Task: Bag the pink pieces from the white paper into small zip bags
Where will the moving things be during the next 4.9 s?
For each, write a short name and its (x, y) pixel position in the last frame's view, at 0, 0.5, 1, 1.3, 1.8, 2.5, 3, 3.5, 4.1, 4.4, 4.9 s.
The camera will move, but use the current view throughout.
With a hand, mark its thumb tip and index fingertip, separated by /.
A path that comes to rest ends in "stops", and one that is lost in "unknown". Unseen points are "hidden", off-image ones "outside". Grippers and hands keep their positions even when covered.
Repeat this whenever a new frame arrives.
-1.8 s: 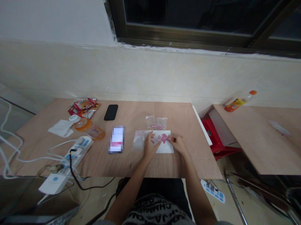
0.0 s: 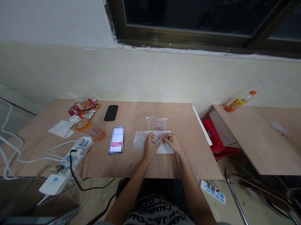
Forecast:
small clear zip bag: (157, 138) (157, 139) (157, 139) (157, 139) (158, 140) (158, 139) (158, 140) (158, 139) (158, 140) (159, 141) (160, 146)
left hand: (160, 141)/(153, 132) (161, 143)/(154, 132) (161, 143)/(156, 133) (161, 144)/(156, 133) (161, 144)/(156, 133) (161, 144)/(156, 133) (161, 143)/(156, 133) (161, 144)/(156, 133) (161, 143)/(156, 133) (162, 144)/(157, 133) (156, 143)/(154, 140)
right hand: (162, 137)/(161, 138) (169, 139)/(169, 140) (169, 139)/(168, 138) (169, 139)/(168, 139) (163, 137)/(163, 138) (169, 138)/(169, 139) (169, 140)/(168, 140) (165, 137)/(165, 137) (163, 141)/(163, 140) (164, 141)/(164, 143) (164, 143)/(165, 144)

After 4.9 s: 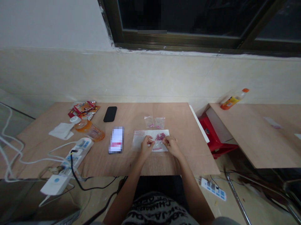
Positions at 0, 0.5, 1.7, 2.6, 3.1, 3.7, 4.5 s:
small clear zip bag: (158, 144) (160, 146) (161, 150) (163, 152) (163, 154) (165, 152) (166, 144)
left hand: (155, 141)/(152, 139) (158, 144)/(158, 140) (159, 149)/(163, 146) (161, 151)/(166, 150) (162, 150)/(166, 149) (162, 150)/(167, 143) (164, 147)/(164, 152)
right hand: (163, 141)/(163, 143) (161, 143)/(161, 145) (165, 150)/(165, 153) (163, 151)/(165, 155) (165, 151)/(166, 155) (171, 149)/(170, 152) (170, 140)/(169, 138)

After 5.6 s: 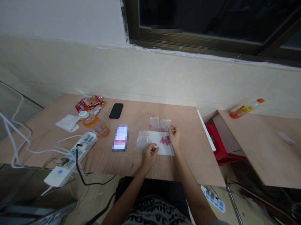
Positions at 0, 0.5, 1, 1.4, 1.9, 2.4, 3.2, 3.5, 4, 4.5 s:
small clear zip bag: (142, 139) (145, 138) (144, 137) (145, 137) (158, 142) stops
left hand: (158, 148)/(157, 146) (149, 142)/(144, 137) (148, 138)/(138, 132) (149, 139)/(140, 131) (162, 145)/(158, 135) stops
right hand: (169, 128)/(170, 126) (178, 139)/(178, 139) (178, 139)/(177, 139) (178, 139)/(177, 139) (177, 140)/(175, 139) (172, 141)/(170, 141) (172, 141)/(171, 142) (171, 141)/(170, 141) (173, 142)/(172, 140) (171, 142)/(171, 142)

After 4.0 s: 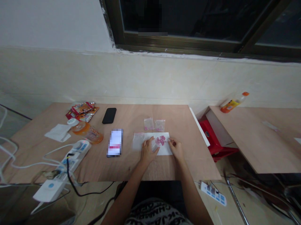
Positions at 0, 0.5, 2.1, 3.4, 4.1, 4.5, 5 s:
right hand: (168, 141)/(167, 140) (166, 142)/(166, 142) (164, 136)/(163, 136) unknown

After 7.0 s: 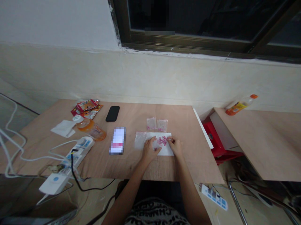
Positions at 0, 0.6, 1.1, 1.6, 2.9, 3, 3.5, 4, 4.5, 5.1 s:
left hand: (159, 148)/(156, 138) (159, 148)/(156, 138) (159, 148)/(156, 138) (159, 148)/(156, 138) (159, 148)/(155, 138) (159, 148)/(156, 138) (159, 148)/(156, 137) (159, 148)/(155, 138) (159, 147)/(154, 137) (154, 143)/(154, 141)
right hand: (168, 139)/(168, 139) (168, 139)/(168, 139) (163, 140)/(162, 142) (167, 139)/(167, 140) (166, 139)/(166, 141) (165, 139)/(164, 141) (166, 140)/(165, 141) (166, 140)/(166, 142) (161, 147)/(161, 148) (164, 141)/(165, 145)

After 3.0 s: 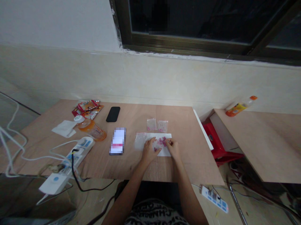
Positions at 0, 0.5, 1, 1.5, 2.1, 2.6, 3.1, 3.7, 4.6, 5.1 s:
small clear zip bag: (157, 146) (157, 145) (157, 145) (157, 145) (160, 147) (159, 148) (159, 149) (158, 151) (159, 150) (161, 139)
left hand: (159, 149)/(156, 138) (159, 149)/(156, 138) (159, 149)/(156, 138) (159, 148)/(154, 138) (154, 144)/(154, 141) (154, 143)/(153, 141) (155, 144)/(152, 139) (155, 145)/(152, 139) (154, 144)/(152, 140) (152, 143)/(152, 139)
right hand: (165, 140)/(164, 142) (166, 141)/(166, 142) (166, 141)/(166, 143) (161, 148)/(161, 148) (164, 142)/(165, 145) (162, 144)/(163, 146) (161, 144)/(160, 145) (158, 144)/(158, 146) (160, 145)/(160, 147) (167, 131)/(167, 133)

